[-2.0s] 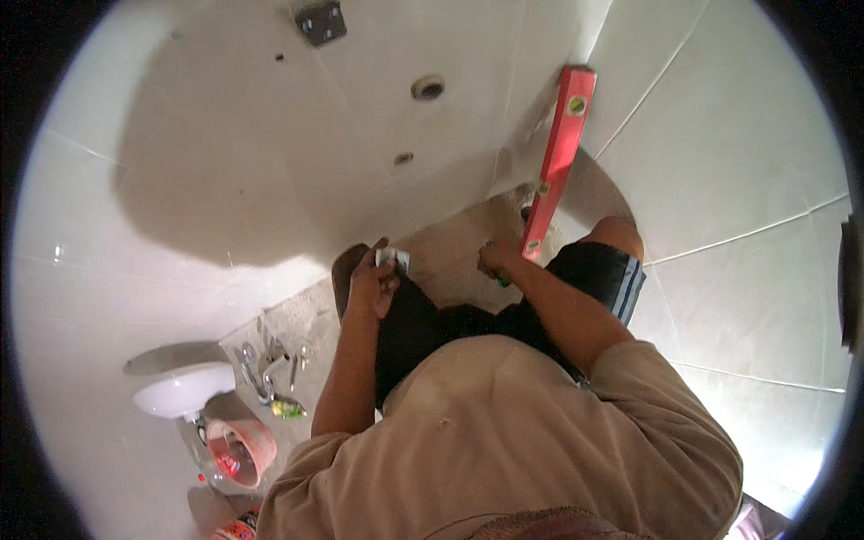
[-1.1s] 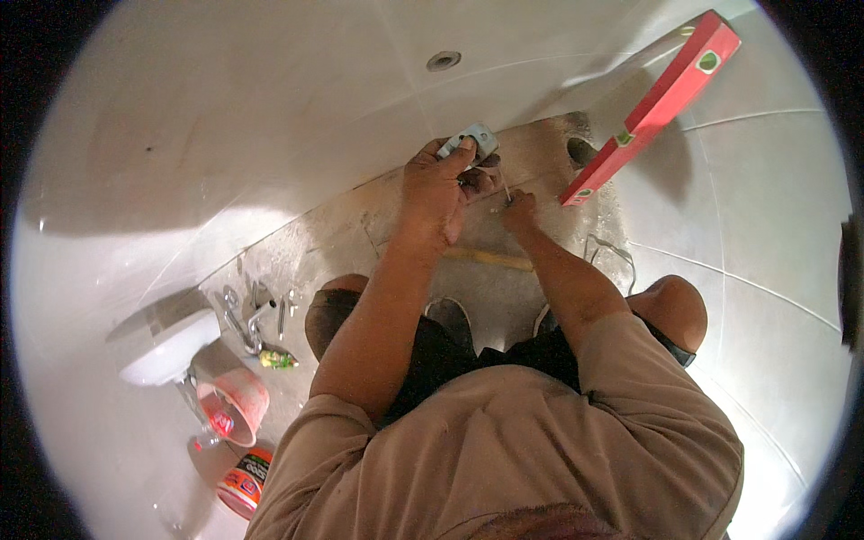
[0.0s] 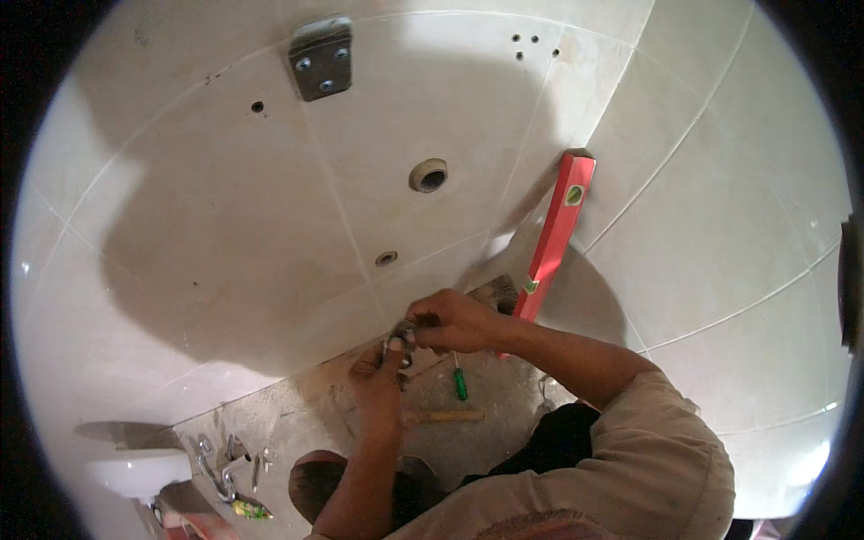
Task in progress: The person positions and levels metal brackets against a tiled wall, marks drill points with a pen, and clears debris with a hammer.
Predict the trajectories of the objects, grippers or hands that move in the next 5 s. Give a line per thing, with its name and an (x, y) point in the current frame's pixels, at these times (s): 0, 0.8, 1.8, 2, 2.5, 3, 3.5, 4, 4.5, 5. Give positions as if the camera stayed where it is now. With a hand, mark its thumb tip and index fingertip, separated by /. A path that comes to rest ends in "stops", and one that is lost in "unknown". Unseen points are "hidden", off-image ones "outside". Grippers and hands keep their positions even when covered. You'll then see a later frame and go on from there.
silver metal bracket: (404, 335) (500, 219) (462, 201) (445, 194) (475, 195) (503, 198) (494, 199) (489, 194) (502, 66) (505, 34)
left hand: (399, 343)/(402, 347) (486, 212)/(492, 228) (450, 207)/(478, 196) (422, 199)/(436, 188) (484, 210)/(454, 181) (500, 212)/(475, 183) (490, 208)/(481, 195) (483, 195)/(477, 181) (501, 54)/(479, 40) (488, 14)/(479, 8)
right hand: (411, 342)/(417, 339) (511, 208)/(508, 206) (496, 259)/(492, 245) (527, 225)/(521, 225) (540, 199)/(523, 189) (534, 199)/(521, 202) (516, 212)/(515, 196) (508, 216)/(509, 201) (513, 89)/(508, 85) (490, 68)/(519, 55)

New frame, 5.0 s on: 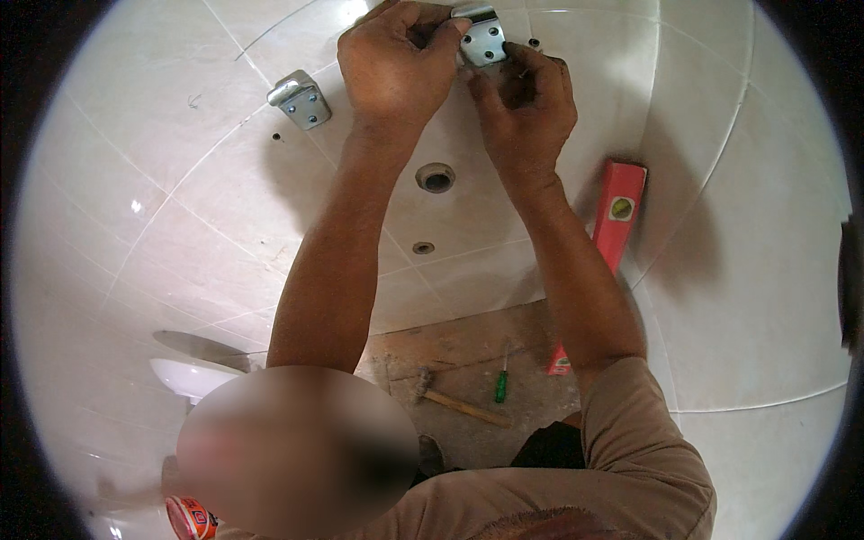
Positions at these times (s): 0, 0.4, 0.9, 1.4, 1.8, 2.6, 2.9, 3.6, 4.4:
red spirit level: (607, 254) (607, 254) (607, 254) (607, 254) (607, 254) (582, 273) (601, 233) (383, 325) (422, 191)
left hand: (451, 23)/(442, 20) (451, 28)/(448, 20) (454, 37)/(452, 21) (474, 51)/(448, 40) (475, 48)/(455, 60) (473, 51)/(453, 58) (478, 49)/(453, 48) (490, 51)/(465, 48) (487, 47)/(465, 45)
right hand: (479, 72)/(509, 54) (477, 74)/(504, 57) (476, 72)/(504, 54) (489, 73)/(507, 55) (627, 270)/(626, 259) (571, 312)/(579, 298) (592, 284)/(600, 264) (479, 352)/(482, 246) (516, 200)/(531, 165)

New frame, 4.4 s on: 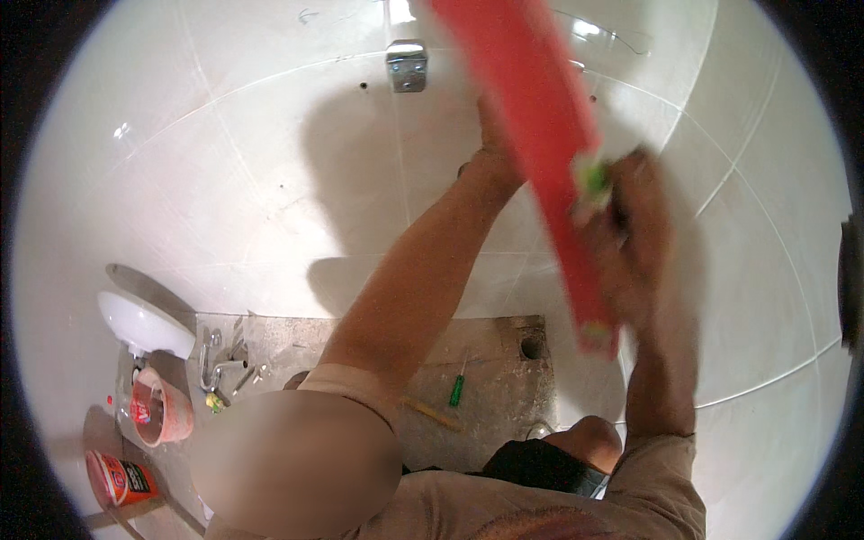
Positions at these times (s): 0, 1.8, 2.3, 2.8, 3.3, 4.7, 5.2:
red spirit level: (560, 169) (505, 23) stops
left hand: (560, 90)/(544, 81) (557, 94)/(543, 92) (553, 91)/(538, 89) (513, 76)/(499, 68) (554, 74)/(535, 83) (544, 78)/(532, 81) (543, 81)/(528, 80)
right hand: (585, 201)/(594, 183) (589, 98)/(592, 93) (570, 92)/(575, 93) (569, 90)/(578, 94) (571, 90)/(578, 92) (574, 83)/(580, 81) (572, 83)/(577, 83)

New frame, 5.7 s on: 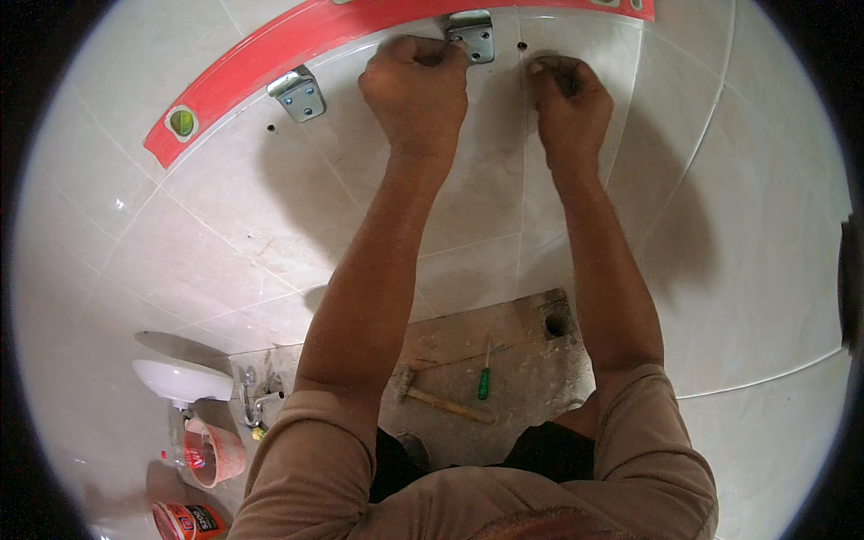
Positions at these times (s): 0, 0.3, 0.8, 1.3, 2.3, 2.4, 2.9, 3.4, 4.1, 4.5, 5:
left hand: (457, 47)/(443, 53) (457, 50)/(448, 56) (454, 49)/(446, 54) (456, 50)/(443, 44) (451, 55)/(435, 44) (445, 57)/(428, 43) (457, 52)/(438, 40) (464, 55)/(444, 40) (456, 55)/(439, 42) stops
right hand: (529, 64)/(536, 61) (492, 67)/(509, 55) (489, 67)/(495, 48) (494, 66)/(498, 43) (492, 66)/(494, 47) (489, 72)/(490, 52) (499, 73)/(501, 50) (501, 73)/(504, 50) (498, 72)/(499, 53) (497, 72)/(498, 53) (493, 67)/(497, 52)

